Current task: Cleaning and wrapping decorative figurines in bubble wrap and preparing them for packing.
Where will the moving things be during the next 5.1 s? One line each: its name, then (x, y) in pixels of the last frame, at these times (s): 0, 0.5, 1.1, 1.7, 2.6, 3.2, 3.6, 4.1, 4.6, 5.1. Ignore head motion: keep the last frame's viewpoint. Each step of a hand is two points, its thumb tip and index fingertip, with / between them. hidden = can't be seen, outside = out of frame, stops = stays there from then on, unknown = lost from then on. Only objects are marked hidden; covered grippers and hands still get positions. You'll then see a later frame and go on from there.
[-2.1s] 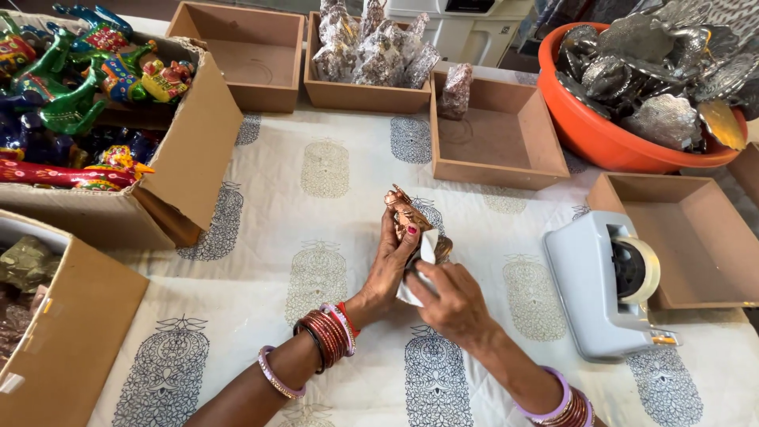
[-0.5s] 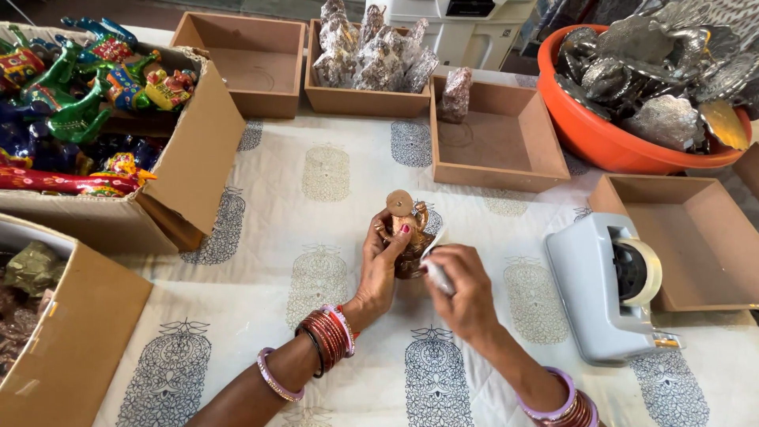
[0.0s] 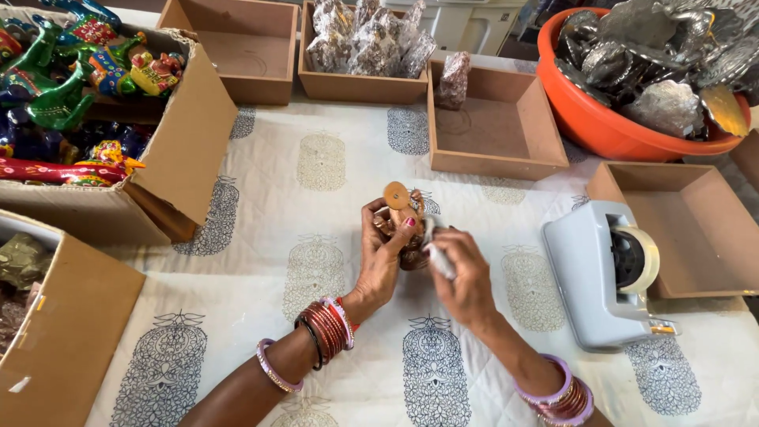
white cleaning cloth: (435, 249) (439, 244) (433, 246) (439, 262) (452, 258) (434, 259) (424, 244) (426, 244) (427, 239) (448, 248)
left hand: (412, 223)/(393, 200) (411, 219)/(384, 199) (402, 215)/(386, 198) (395, 213)/(396, 211) (398, 215)/(391, 205) (414, 222)/(409, 207) (404, 213)/(400, 203) (407, 216)/(401, 208) (406, 215)/(400, 207) (419, 226)/(407, 197)
right hand: (431, 256)/(433, 246) (435, 250)/(434, 236) (429, 257)/(429, 239) (433, 263)/(432, 241) (448, 238)/(441, 245) (434, 263)/(426, 245) (416, 275)/(408, 257) (421, 269)/(417, 250) (436, 258)/(427, 236) (440, 251)/(436, 242)

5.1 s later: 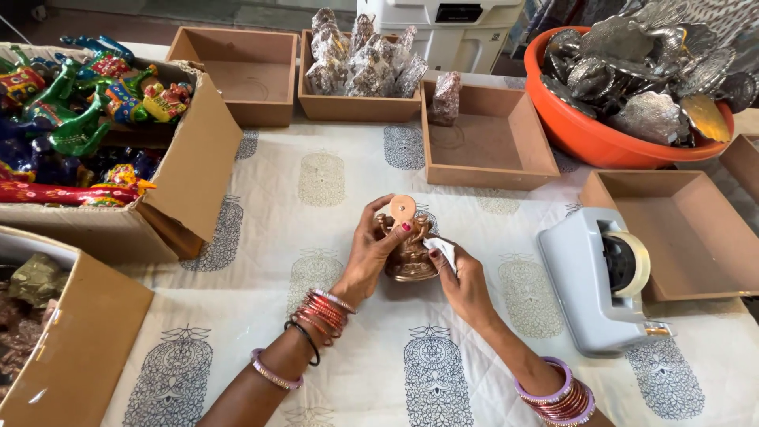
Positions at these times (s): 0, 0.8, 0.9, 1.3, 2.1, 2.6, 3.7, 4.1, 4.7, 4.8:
copper-coloured deity figurine: (407, 241) (393, 249) (394, 250) (403, 253) (402, 261) (394, 257) (401, 258) (403, 265) stops
white cleaning cloth: (441, 250) (422, 265) (420, 268) (431, 262) (423, 244) (418, 259) (418, 248) (420, 253) (424, 262) (422, 271)
left hand: (412, 229)/(399, 202) (411, 230)/(384, 214) (404, 230)/(382, 213) (403, 226)/(397, 196) (404, 229)/(424, 208) (399, 219)/(423, 218) (398, 223)/(419, 222) (400, 229)/(414, 222) (404, 227)/(416, 215) (400, 227)/(417, 215)
right hand: (434, 253)/(430, 245) (422, 273)/(415, 245) (430, 274)/(413, 247) (435, 268)/(422, 241) (433, 261)/(424, 248) (428, 279)/(408, 272) (433, 264)/(416, 254) (434, 268)/(415, 253) (427, 274)/(420, 257) (420, 282)/(417, 264)

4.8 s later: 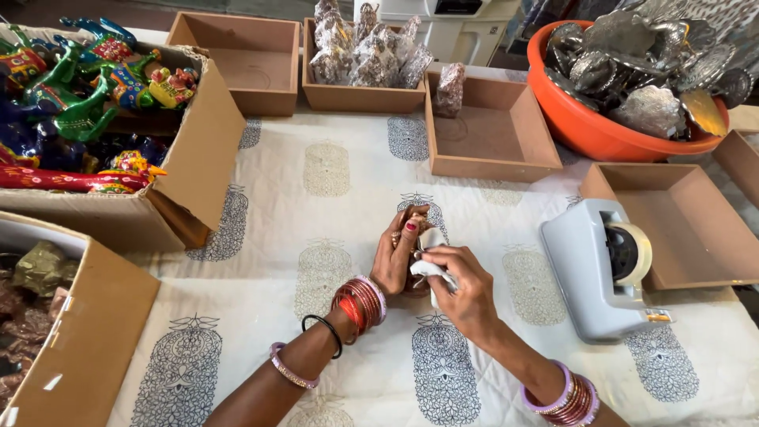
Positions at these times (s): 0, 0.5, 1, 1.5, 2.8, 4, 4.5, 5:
white cleaning cloth: (432, 261) (437, 271) (441, 261) (435, 272) (429, 270) (433, 265) (435, 266) (444, 248)
left hand: (411, 218)/(426, 208) (420, 230)/(424, 210) (414, 225)/(417, 209) (423, 231)/(427, 212) (386, 215)/(404, 205) (396, 216)/(411, 207) stops
right hand: (429, 272)/(427, 254) (438, 280)/(444, 274) (451, 272)/(450, 260) (442, 281)/(436, 272) (434, 285)/(425, 278) (444, 281)/(428, 271) (433, 284)/(420, 274) (444, 255)/(440, 241)

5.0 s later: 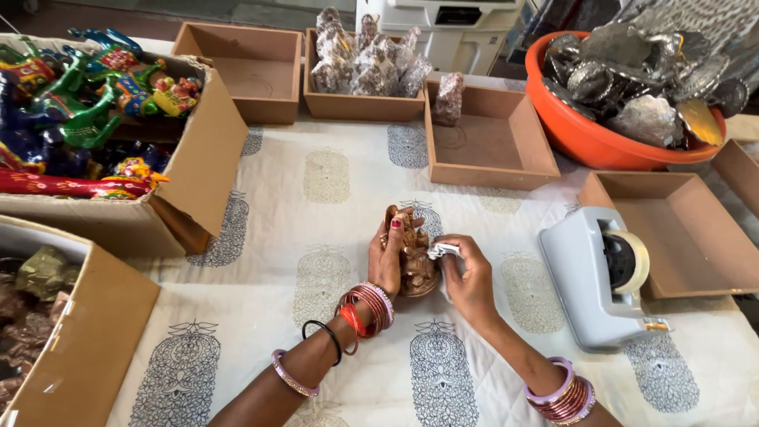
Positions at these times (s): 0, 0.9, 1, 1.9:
copper-coloured deity figurine: (413, 253) (399, 248) stops
left hand: (394, 219)/(408, 208) (376, 211)/(397, 208) (375, 212)/(396, 208) (373, 213)/(393, 214)
right hand: (443, 258)/(439, 243) (433, 258)/(426, 245) (431, 267)/(427, 249) (433, 267)/(429, 256)

